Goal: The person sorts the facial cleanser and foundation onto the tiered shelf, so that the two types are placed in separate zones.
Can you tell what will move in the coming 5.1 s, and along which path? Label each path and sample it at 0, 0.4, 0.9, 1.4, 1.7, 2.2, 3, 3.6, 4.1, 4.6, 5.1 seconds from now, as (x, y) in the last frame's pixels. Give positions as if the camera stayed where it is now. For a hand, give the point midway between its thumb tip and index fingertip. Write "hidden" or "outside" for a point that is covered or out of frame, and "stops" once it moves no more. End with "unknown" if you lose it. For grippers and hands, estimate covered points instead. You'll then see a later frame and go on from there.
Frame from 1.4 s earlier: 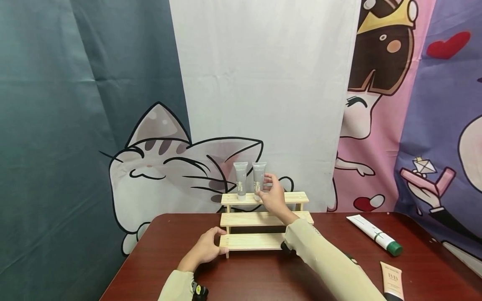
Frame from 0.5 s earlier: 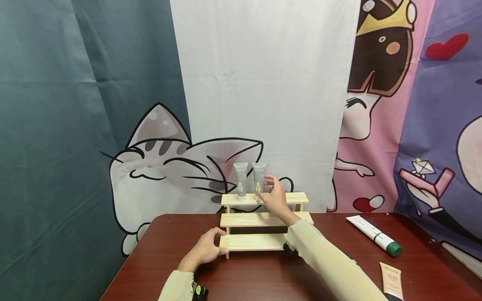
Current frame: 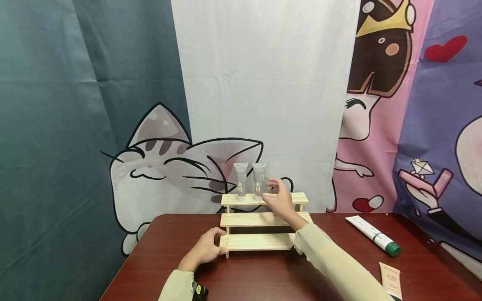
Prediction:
right hand: (265, 188) (270, 191) (280, 196) (294, 201) (300, 202) (312, 205) (326, 208) (339, 211) (349, 215) (360, 214) (368, 217)

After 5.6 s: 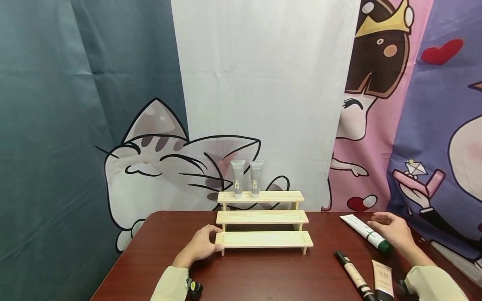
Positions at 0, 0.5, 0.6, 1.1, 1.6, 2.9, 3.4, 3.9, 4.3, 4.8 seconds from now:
white tube with green cap: (367, 232) (367, 232) (367, 232) (367, 232) (365, 232) (361, 224) (355, 219) (354, 214) (351, 211) (345, 205)
right hand: (371, 221) (374, 226) (375, 227) (373, 231) (372, 234) (366, 229) (357, 223) (354, 218) (352, 215) (346, 209)

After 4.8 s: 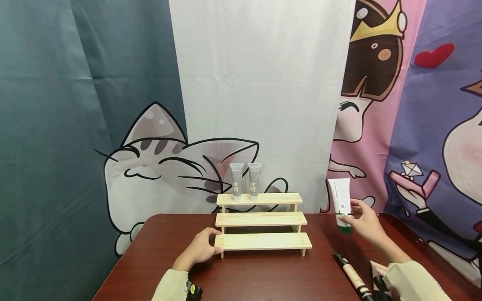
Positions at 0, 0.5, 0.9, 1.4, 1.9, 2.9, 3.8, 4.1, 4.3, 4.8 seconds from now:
white tube with green cap: (342, 205) (334, 201) (330, 199) (324, 196) (318, 193) (307, 190) (294, 186) (291, 186) (289, 185) (286, 182)
right hand: (344, 210) (336, 206) (332, 203) (326, 200) (320, 197) (309, 194) (295, 190) (291, 189) (289, 188) (286, 186)

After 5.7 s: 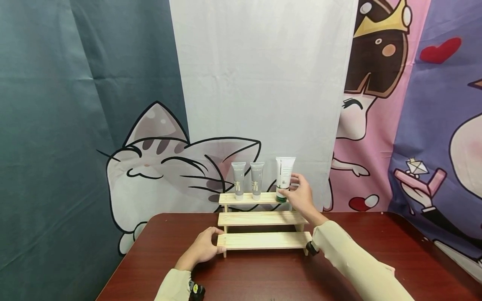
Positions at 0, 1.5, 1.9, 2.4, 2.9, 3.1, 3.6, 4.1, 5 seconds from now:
right hand: (284, 182) (281, 181) (280, 182) (282, 184) (285, 189) (287, 192) (294, 200) (303, 206) (316, 221)

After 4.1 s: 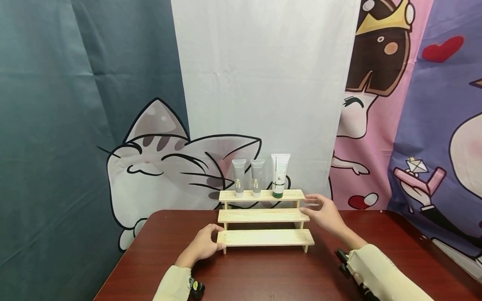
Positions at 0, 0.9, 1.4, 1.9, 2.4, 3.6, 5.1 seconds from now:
slim black and beige foundation tube: (354, 274) (354, 274) (354, 274) (354, 274) (354, 274) (354, 274) (350, 266)
right hand: (302, 204) (316, 218) (323, 225) (330, 235) (340, 244) (350, 259) (345, 255)

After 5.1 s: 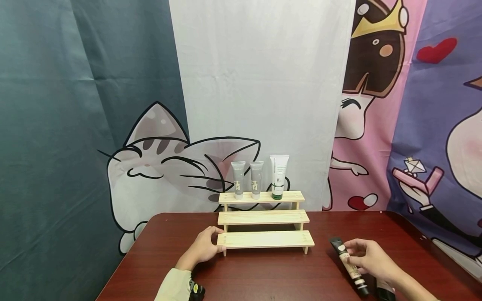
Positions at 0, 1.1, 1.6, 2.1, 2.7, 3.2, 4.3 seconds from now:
slim black and beige foundation tube: (349, 266) (336, 241) (332, 236) (326, 230) (317, 226) (310, 223) (295, 219)
right hand: (345, 256) (337, 231) (334, 226) (328, 222) (320, 218) (313, 216) (297, 214)

